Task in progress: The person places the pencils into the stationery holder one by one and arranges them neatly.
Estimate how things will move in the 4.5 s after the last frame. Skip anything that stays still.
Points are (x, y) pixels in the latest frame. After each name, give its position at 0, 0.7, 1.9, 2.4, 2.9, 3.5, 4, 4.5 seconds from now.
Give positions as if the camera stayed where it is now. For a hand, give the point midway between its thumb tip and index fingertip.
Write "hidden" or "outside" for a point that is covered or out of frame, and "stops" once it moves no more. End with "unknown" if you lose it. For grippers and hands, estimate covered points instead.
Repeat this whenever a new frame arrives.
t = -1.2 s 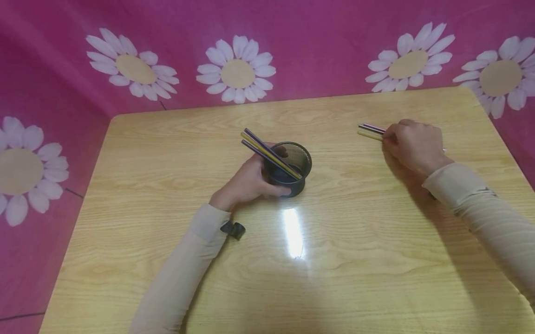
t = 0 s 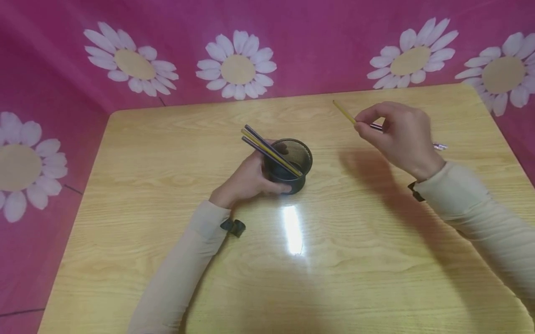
yellow pencil: (352, 120) (329, 124) (285, 134) (276, 149) (265, 154) (264, 157) (264, 156) (268, 159)
right hand: (357, 124) (330, 121) (288, 132) (280, 147) (272, 157) (271, 159) (272, 158) (291, 143)

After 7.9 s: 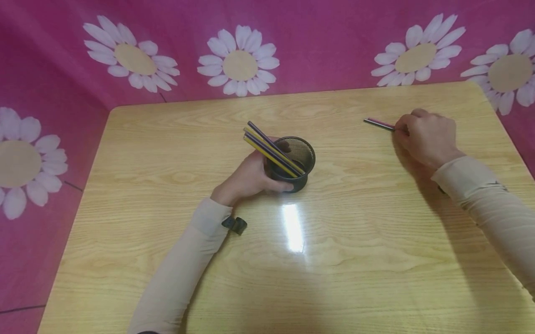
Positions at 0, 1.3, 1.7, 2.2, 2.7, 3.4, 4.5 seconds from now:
black pencil: (387, 128) (388, 127) (389, 128) (383, 127) (369, 125) hidden (331, 116)
right hand: (397, 131) (394, 132) (392, 131) (383, 128) (373, 125) (363, 123) (341, 117)

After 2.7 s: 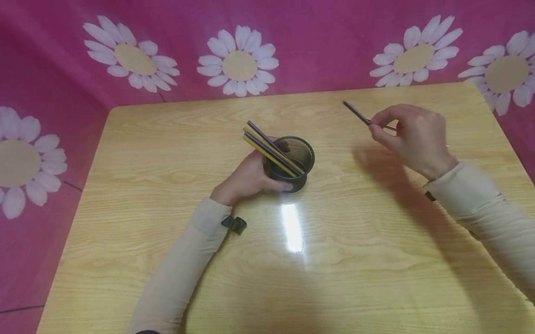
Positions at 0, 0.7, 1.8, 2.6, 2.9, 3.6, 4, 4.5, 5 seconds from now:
black pencil: (368, 122) (357, 122) (333, 113) (307, 108) (292, 114) (282, 125) (281, 131) (278, 137) (276, 140)
right hand: (372, 125) (362, 123) (340, 117) (316, 115) (302, 119) (290, 128) (288, 133) (285, 138) (282, 139)

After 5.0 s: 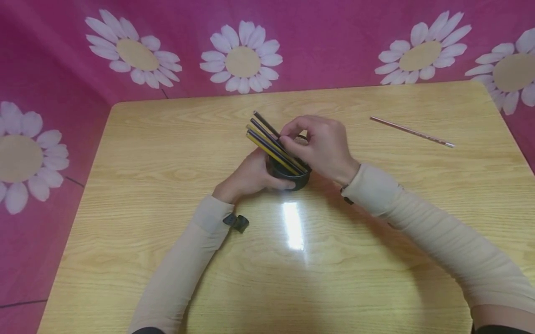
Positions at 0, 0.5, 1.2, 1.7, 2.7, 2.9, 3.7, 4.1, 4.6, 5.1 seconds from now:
red pencil: (411, 131) (411, 131) (411, 131) (411, 131) (411, 131) (411, 131) (411, 131) (394, 125) (394, 123) (386, 123)
right hand: (285, 137) (283, 138) (293, 131) (326, 121) (395, 118) (397, 118) (399, 125) (402, 127) (401, 127) (389, 124)

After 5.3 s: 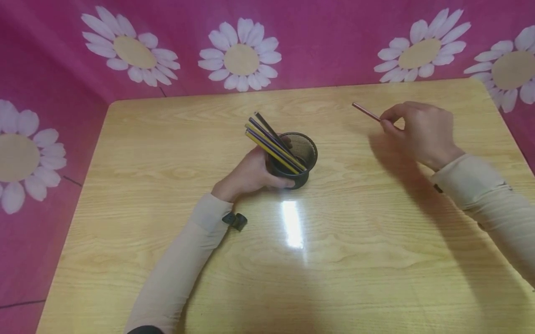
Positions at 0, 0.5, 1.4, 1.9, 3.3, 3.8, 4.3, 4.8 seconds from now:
red pencil: (380, 121) (357, 123) (327, 131) (313, 122) (287, 124) (282, 128) (281, 131) (279, 133)
right hand: (382, 122) (363, 122) (333, 127) (321, 122) (293, 122) (290, 129) (288, 132) (286, 134)

